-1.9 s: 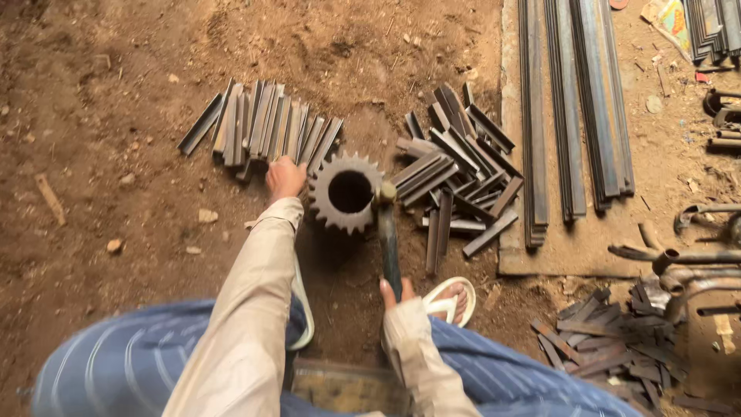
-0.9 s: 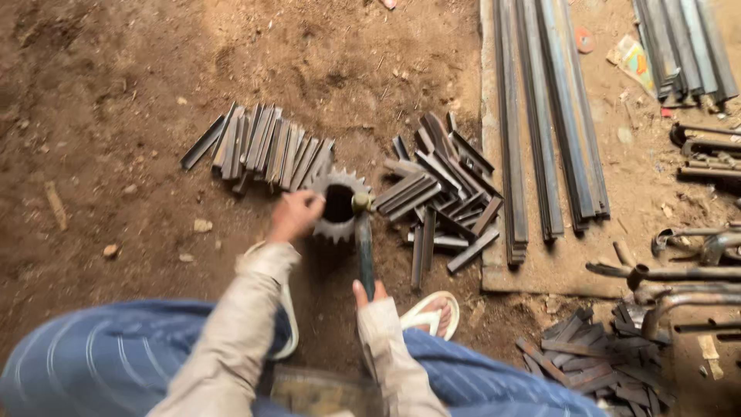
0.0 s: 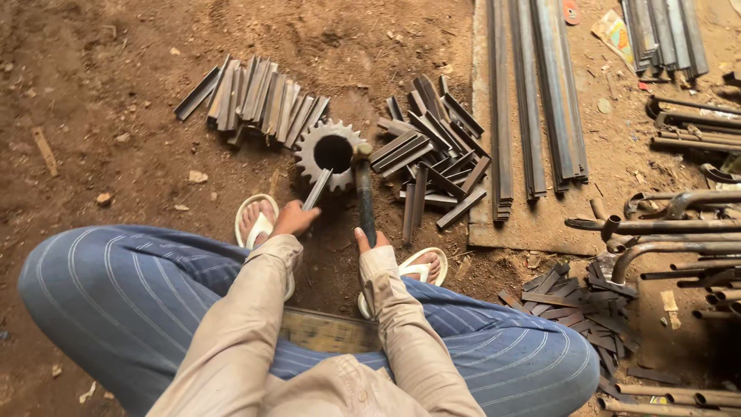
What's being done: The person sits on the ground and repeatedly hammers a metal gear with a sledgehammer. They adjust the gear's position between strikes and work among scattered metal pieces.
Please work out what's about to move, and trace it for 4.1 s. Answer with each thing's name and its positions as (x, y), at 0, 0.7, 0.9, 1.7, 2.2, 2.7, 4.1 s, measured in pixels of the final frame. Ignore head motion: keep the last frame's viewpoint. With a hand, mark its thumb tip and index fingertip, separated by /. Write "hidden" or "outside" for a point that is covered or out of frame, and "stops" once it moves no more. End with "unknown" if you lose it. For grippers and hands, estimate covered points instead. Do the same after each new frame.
ball-peen hammer with dark handle: (365, 193) (347, 188) (395, 129) (362, 159) (357, 197) (365, 208) (348, 192)
short steel angle piece: (315, 192) (315, 190) (310, 177) (317, 188) (324, 194) (316, 159) (317, 197)
left hand: (317, 211)/(304, 211) (316, 194)/(309, 209) (318, 193)/(306, 204) (320, 194)/(310, 209) (327, 202)/(314, 215) (327, 176)/(316, 174) (319, 207)/(315, 221)
right hand: (358, 231)/(367, 237) (347, 226)/(356, 221) (376, 211)/(378, 202) (361, 219)/(366, 223) (350, 238)/(360, 237) (363, 253)/(373, 255) (349, 241)/(359, 232)

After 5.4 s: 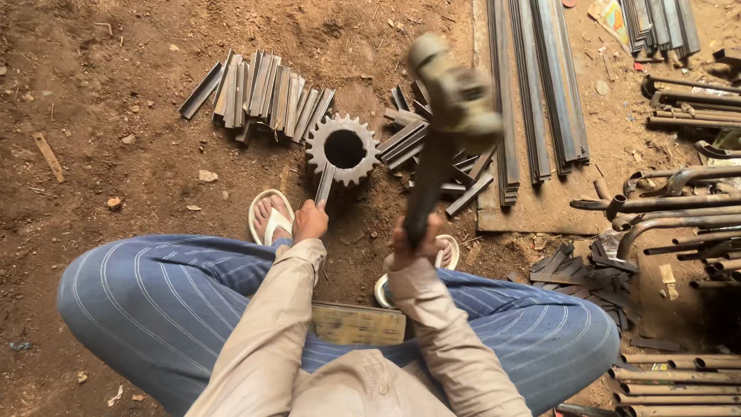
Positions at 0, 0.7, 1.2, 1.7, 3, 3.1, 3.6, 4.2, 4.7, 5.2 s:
ball-peen hammer with dark handle: (435, 156) (395, 164) (367, 194) (381, 201) (384, 194) (383, 196) (383, 187) (369, 162) (386, 185) (384, 189)
short steel angle piece: (323, 189) (323, 189) (326, 183) (338, 147) (343, 144) (343, 144) (348, 139) (339, 143) (340, 131) (341, 126)
left hand: (323, 200)/(315, 210) (321, 202)/(315, 212) (329, 195)/(321, 207) (338, 145)/(347, 155) (344, 161)/(339, 152) (346, 175)/(338, 156) (349, 177)/(340, 155) (344, 180)/(336, 159) (341, 139)/(345, 146) (346, 121)/(344, 130)
right hand: (396, 224)/(409, 215) (381, 241)/(407, 212) (370, 251)/(388, 218) (378, 252)/(398, 221) (375, 246)/(389, 238) (375, 246)/(387, 241) (375, 237)/(389, 230) (372, 211)/(392, 200) (381, 236)/(397, 229) (380, 236)/(395, 233)

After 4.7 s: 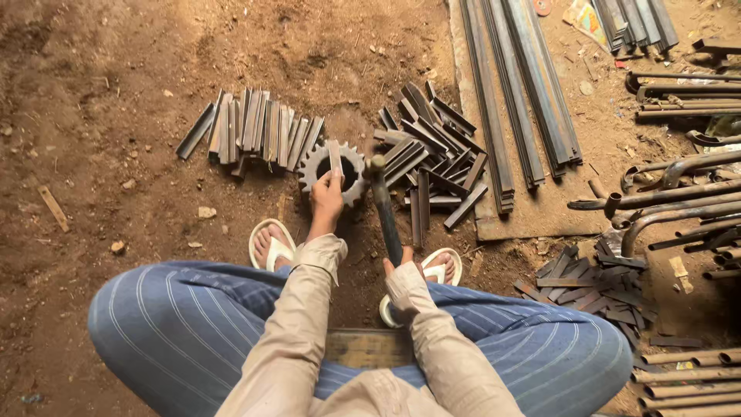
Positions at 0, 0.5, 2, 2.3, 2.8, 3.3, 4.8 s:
ball-peen hammer with dark handle: (384, 211) (383, 215) (401, 240) (397, 221) (386, 213) (390, 209) (384, 192)
short steel angle piece: (335, 162) (335, 158) (433, 170) stops
short steel angle piece: hidden hidden hidden (271, 152) (277, 170) (331, 200) (329, 213)
left hand: (336, 171)/(341, 177) (339, 155)/(339, 162) (274, 163)/(278, 173) (285, 161)/(275, 168) (293, 170)/(281, 180) (328, 217)/(315, 219) (334, 227)/(323, 233)
right hand: (385, 262)/(400, 253) (384, 262)/(398, 257) (420, 293)/(430, 266) (414, 275)/(423, 250) (400, 263)/(410, 237) (398, 260)/(410, 236) (387, 260)/(404, 229)

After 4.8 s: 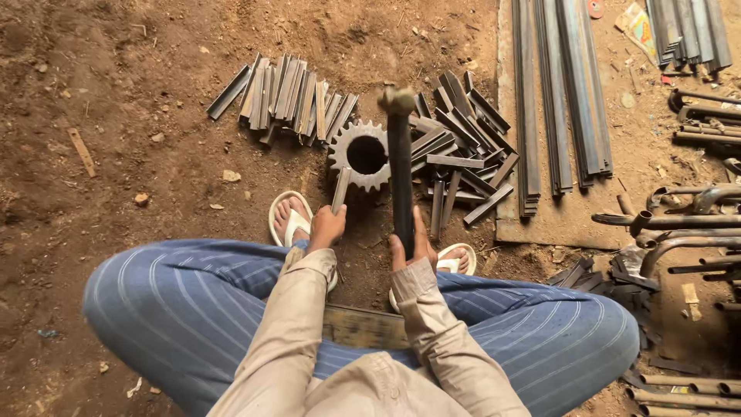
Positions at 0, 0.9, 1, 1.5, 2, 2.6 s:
ball-peen hammer with dark handle: (401, 174) (403, 161) (415, 154) (372, 199) (390, 210) (397, 202)
short steel angle piece: (340, 191) (335, 189) (334, 190) (339, 195) (337, 144) (339, 205)
left hand: (344, 206)/(332, 211) (348, 206)/(333, 207) (346, 206)/(334, 208) (349, 209)/(337, 216) (354, 162)/(340, 163) (352, 197)/(347, 199)
right hand: (393, 243)/(415, 214) (394, 248)/(419, 218) (397, 246)/(426, 217) (379, 248)/(392, 220) (391, 263)/(408, 241) (390, 252)/(409, 233)

